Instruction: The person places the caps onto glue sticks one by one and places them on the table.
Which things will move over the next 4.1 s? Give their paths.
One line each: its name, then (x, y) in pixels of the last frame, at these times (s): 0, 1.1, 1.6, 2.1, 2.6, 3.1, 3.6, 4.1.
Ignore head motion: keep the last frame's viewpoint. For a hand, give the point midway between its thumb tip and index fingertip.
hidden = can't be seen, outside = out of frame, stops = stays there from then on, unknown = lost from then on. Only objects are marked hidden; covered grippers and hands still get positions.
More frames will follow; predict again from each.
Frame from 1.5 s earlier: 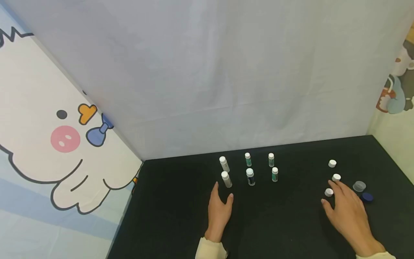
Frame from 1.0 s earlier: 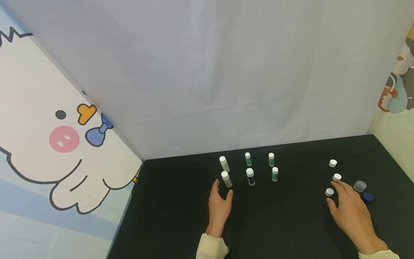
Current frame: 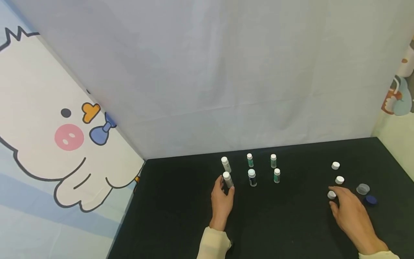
white glue stick: (228, 180) (228, 180) (228, 179) (227, 179) (227, 181) (228, 185) (230, 189) (231, 191)
clear plastic cap: hidden hidden (347, 197) (347, 197) (348, 197) (346, 196) (336, 193) (320, 191)
left hand: (223, 178) (226, 176) (226, 176) (226, 176) (226, 177) (227, 181) (228, 184) (230, 187)
right hand: (321, 192) (320, 193) (329, 191) (338, 192) (337, 192) (335, 191) (325, 189) (309, 186)

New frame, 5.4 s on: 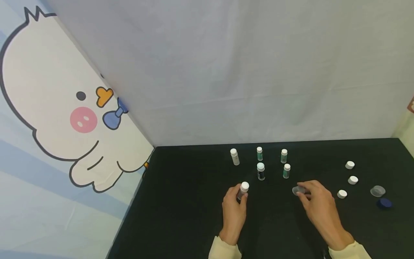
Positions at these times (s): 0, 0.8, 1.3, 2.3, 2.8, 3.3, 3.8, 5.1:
clear plastic cap: (299, 191) (278, 189) (266, 188) (252, 188) (250, 189) (250, 191) (249, 191) (243, 191)
right hand: (290, 186) (270, 185) (258, 184) (247, 185) (245, 186) (244, 186) (244, 186) (238, 185)

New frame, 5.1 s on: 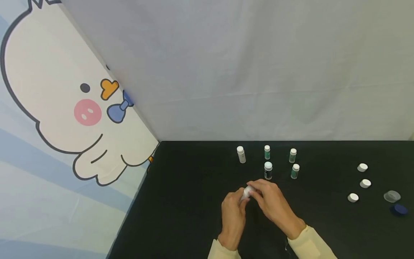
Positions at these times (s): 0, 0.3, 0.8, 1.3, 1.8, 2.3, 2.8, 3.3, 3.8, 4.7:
white glue stick: (245, 196) (238, 193) (233, 188) (228, 182) (225, 182) (225, 182) (226, 182) (227, 183) stops
clear plastic cap: (249, 191) (242, 187) (236, 182) (231, 176) (228, 174) (227, 174) (228, 174) stops
left hand: (243, 191) (236, 187) (231, 185) (225, 181) (222, 182) (221, 182) (221, 183) (221, 180) (222, 181) (234, 181)
right hand: (244, 184) (237, 181) (232, 177) (227, 171) (224, 172) (223, 171) (224, 172) (225, 170) (227, 173) (240, 181)

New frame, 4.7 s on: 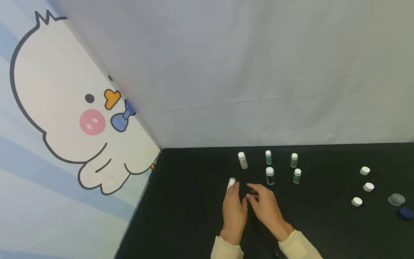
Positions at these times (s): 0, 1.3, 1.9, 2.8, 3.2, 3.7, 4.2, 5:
left hand: (236, 186) (253, 180) (256, 180) unknown
right hand: (243, 186) (275, 187) (289, 186) (308, 187) (320, 188) (334, 189) (348, 191) (373, 193)

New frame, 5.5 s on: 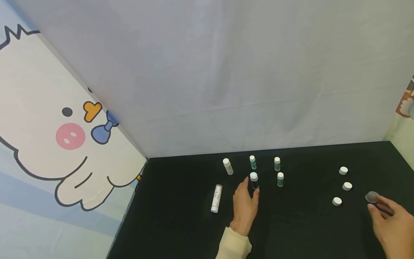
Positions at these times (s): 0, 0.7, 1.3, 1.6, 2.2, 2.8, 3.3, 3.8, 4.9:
dark blue glue stick: (254, 181) (254, 181) (255, 182) (254, 182) (254, 182) (253, 184) (252, 186) (252, 187) (249, 190)
dark blue cap: (383, 210) (383, 210) (382, 209) (382, 210) (379, 209) (372, 205) (362, 202) (350, 198) (316, 191)
right hand: (366, 195) (371, 199) (368, 204) (368, 204) (369, 203) (363, 200) (355, 197) (342, 192) (309, 187)

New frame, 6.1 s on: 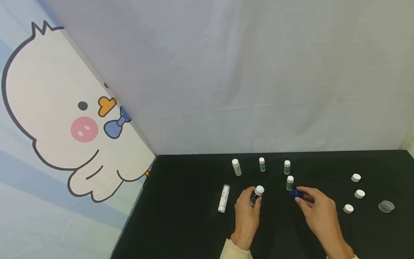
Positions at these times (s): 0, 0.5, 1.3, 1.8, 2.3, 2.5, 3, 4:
dark blue glue stick: (257, 194) (257, 195) (259, 197) (259, 197) (259, 198) (259, 199) (260, 200) (262, 203)
dark blue cap: (296, 194) (284, 192) (273, 191) (271, 192) (269, 192) (267, 193) (267, 193) (267, 199)
left hand: (253, 190) (254, 190) (255, 191) (256, 191) (256, 192) (256, 193) (258, 195) (260, 196)
right hand: (289, 190) (277, 189) (267, 188) (265, 189) (264, 188) (262, 188) (261, 189) (261, 192)

